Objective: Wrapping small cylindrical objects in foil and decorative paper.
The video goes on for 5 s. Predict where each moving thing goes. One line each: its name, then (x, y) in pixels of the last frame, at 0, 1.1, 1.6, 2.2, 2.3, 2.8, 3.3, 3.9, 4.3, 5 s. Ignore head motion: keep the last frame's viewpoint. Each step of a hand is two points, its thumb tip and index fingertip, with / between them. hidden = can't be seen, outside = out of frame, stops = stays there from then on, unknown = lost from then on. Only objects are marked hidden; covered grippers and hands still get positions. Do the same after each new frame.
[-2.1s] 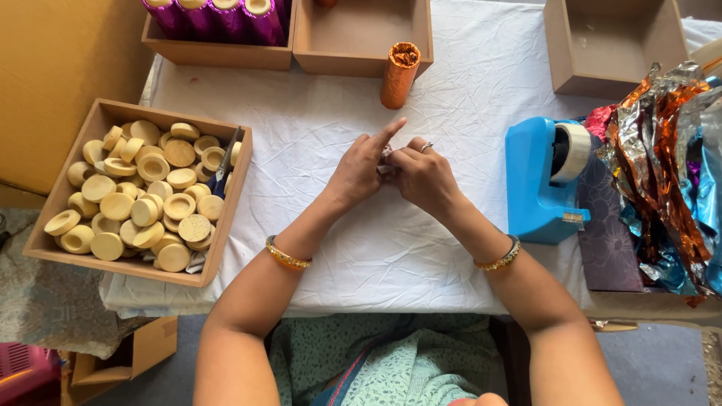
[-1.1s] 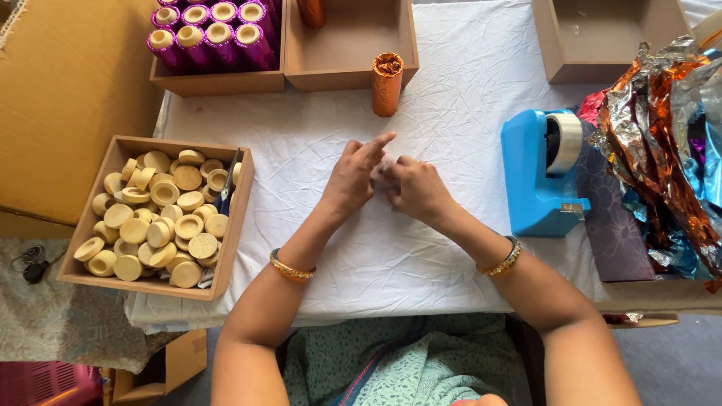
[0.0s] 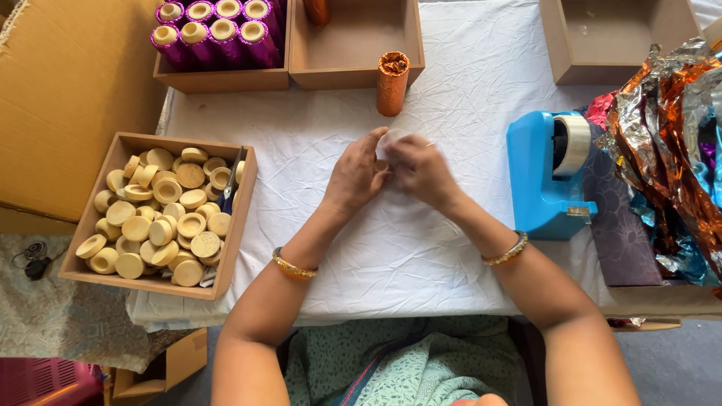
small pale cloth: (390, 144) (385, 170) (373, 153) (381, 158) (378, 159) (411, 159) (393, 151) (385, 151) (394, 150) (391, 153)
left hand: (389, 175)/(383, 128) (376, 174)/(385, 126) (375, 171)/(372, 118) (375, 175)/(385, 123) (371, 171)/(384, 123) (378, 180)/(395, 135) (383, 178)/(389, 126) (381, 176)/(385, 124) (376, 173)/(385, 122) (378, 174)/(392, 123)
right hand: (402, 163)/(391, 143) (395, 184)/(382, 173) (386, 172)/(369, 156) (389, 182)/(379, 171) (387, 182)/(377, 170) (408, 159)/(397, 153) (391, 177)/(391, 166) (386, 176)/(377, 157) (399, 175)/(396, 165) (394, 169)/(387, 164)

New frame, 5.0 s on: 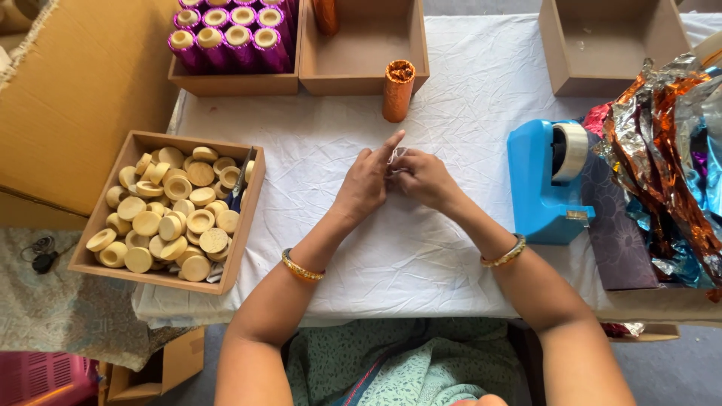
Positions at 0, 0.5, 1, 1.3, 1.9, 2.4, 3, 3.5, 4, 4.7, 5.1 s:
small wooden cap: (387, 172) (389, 171) (388, 169) (403, 148) (411, 64) stops
small pale cloth: (397, 159) (438, 145) stops
left hand: (383, 179)/(400, 129) (393, 180)/(400, 128) (393, 168)/(395, 141) (400, 160)/(404, 148) (399, 150)/(395, 133) (400, 152)/(396, 134) (401, 155)/(395, 134) stops
right hand: (399, 174)/(393, 169) (407, 173)/(397, 158) (393, 186)/(390, 166) (400, 160)/(405, 139) (411, 72)/(415, 52) (409, 73)/(408, 54) (410, 65)/(407, 58) (416, 57)/(405, 57) (419, 58)/(415, 70) (414, 58)/(409, 66) (423, 62)/(407, 52)

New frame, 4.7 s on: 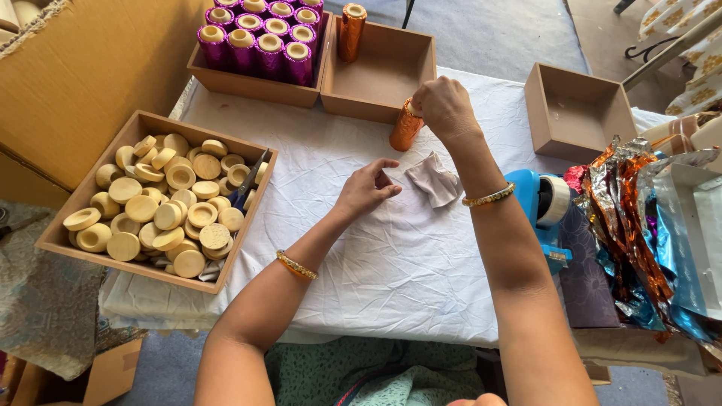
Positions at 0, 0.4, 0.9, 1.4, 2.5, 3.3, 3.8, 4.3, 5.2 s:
small wooden cap: (415, 106) (419, 108) (419, 108) (417, 108) (388, 13) (377, 21) (372, 28) stops
orange foil-wrapped cylinder: (406, 126) (406, 126) (406, 126) (409, 127) (381, 32) (373, 37) (367, 50) stops
left hand: (400, 189)/(395, 165) (397, 187)/(394, 164) (397, 187)/(395, 165) (396, 188)/(394, 165) (391, 180)/(389, 161) (387, 178)/(386, 159) (385, 180)/(383, 162) (383, 184)/(383, 182) (384, 185)/(377, 192)
right hand: (423, 103)/(417, 109) (430, 108)/(418, 97) (405, 136)/(426, 84) (405, 133)/(418, 98) (376, 41)/outside (367, 48)/(379, 14) (386, 31)/outside (505, 103)/(553, 45) (710, 265)/(711, 266)

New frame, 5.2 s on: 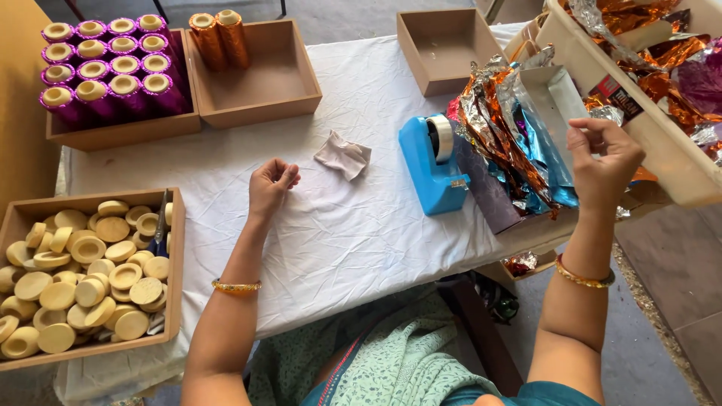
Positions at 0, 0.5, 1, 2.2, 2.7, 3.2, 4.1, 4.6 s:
small pale cloth: (342, 156) (342, 156) (342, 156) (342, 156) (342, 156) (342, 156) (353, 168) (325, 139)
bare cream cylinder: hidden hidden hidden hidden hidden hidden (374, 127) (318, 153)
left hand: (297, 165)/(293, 174) (296, 170)/(292, 174) (298, 169)/(298, 173) outside outside unknown
right hand: (571, 126)/(572, 126) (564, 124)/(563, 118) (458, 151)/(459, 138) (245, 188)/(228, 171) (243, 192)/(226, 172) (233, 195)/(217, 175) (379, 111)/(382, 93) (340, 158)/(336, 150)

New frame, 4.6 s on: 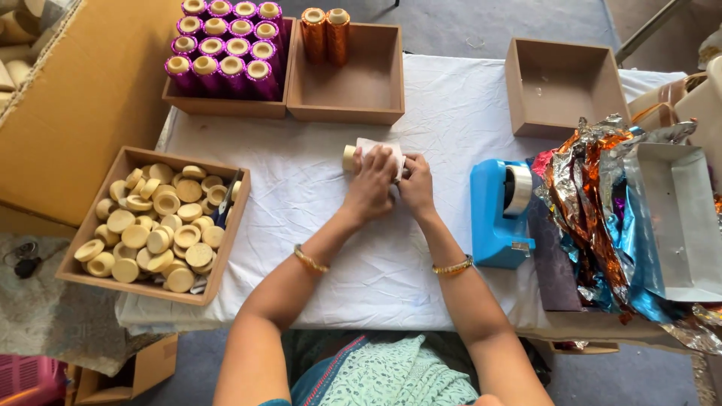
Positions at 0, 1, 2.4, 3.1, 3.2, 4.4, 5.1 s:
small pale cloth: (381, 153) hidden hidden hidden hidden (337, 158) (361, 172)
bare cream cylinder: (372, 161) (374, 164) (361, 178) (371, 171) (366, 170) (365, 167) (362, 174)
left hand: (392, 187)/(393, 162) (374, 148)/(367, 155) (395, 164)/(385, 168) (406, 165)/(395, 170) (399, 166)/(387, 170) (393, 161)/(386, 166) (371, 158)/(359, 160)
right hand: (393, 172)/(391, 163) (385, 174)/(387, 172) (386, 175)/(386, 184) (399, 176)/(402, 185) (390, 183)/(395, 184) (386, 184)/(387, 182) (377, 191)/(377, 187)

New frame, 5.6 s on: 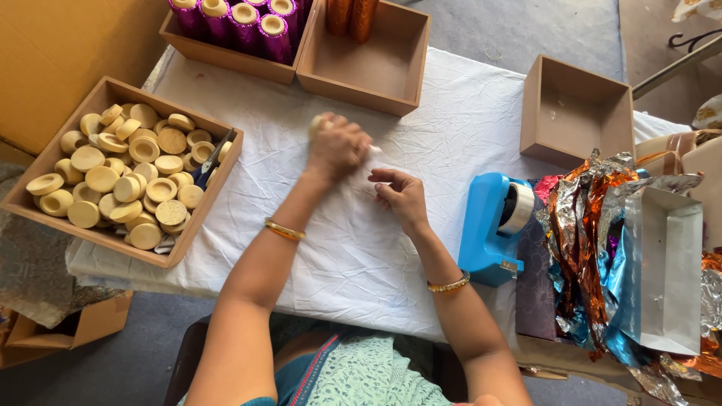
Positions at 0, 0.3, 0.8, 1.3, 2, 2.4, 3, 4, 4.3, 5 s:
small pale cloth: (368, 155) (386, 172) (367, 175) (364, 168) (359, 158) (382, 172) (372, 163) (365, 172) (360, 171) hidden
bare cream cylinder: (341, 140) (354, 158) (357, 168) (354, 158) (343, 151) (356, 158) (355, 155) (353, 167) (359, 167) (350, 166)
left hand: (371, 142)/(363, 147) (386, 152)/(379, 159) (367, 142)/(361, 148) (393, 164)/(381, 171) (361, 140)/(355, 144) (384, 154)/(383, 152) (374, 146)/(371, 146) (368, 145)/(361, 147) (375, 149)/(360, 152) (388, 172)/(378, 175)
right hand: (379, 184)/(373, 173) (373, 187)/(372, 184) (366, 188)/(371, 186) (371, 185)/(374, 184) (371, 194)/(362, 181) (373, 187)/(369, 185) (370, 183)/(370, 174) (366, 190)/(366, 182) (369, 185)/(368, 180) (376, 192)/(373, 195)

